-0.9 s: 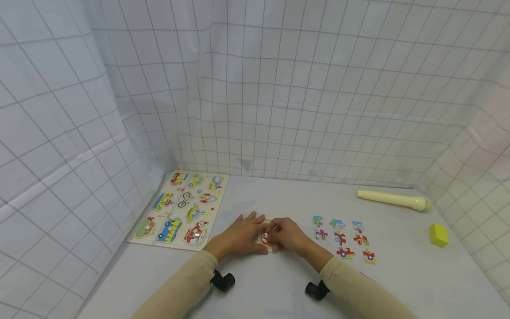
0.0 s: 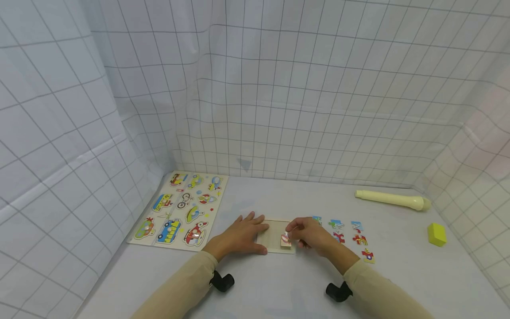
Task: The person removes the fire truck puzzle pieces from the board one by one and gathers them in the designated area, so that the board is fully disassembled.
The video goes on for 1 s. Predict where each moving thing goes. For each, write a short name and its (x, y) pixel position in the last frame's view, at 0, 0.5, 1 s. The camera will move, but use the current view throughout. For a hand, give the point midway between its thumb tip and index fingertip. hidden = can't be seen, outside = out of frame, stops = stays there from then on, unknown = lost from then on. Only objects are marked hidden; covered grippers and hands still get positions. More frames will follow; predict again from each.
red and white jigsaw puzzle piece: (286, 240) (315, 240) hidden
right hand: (280, 233) (308, 234) unknown

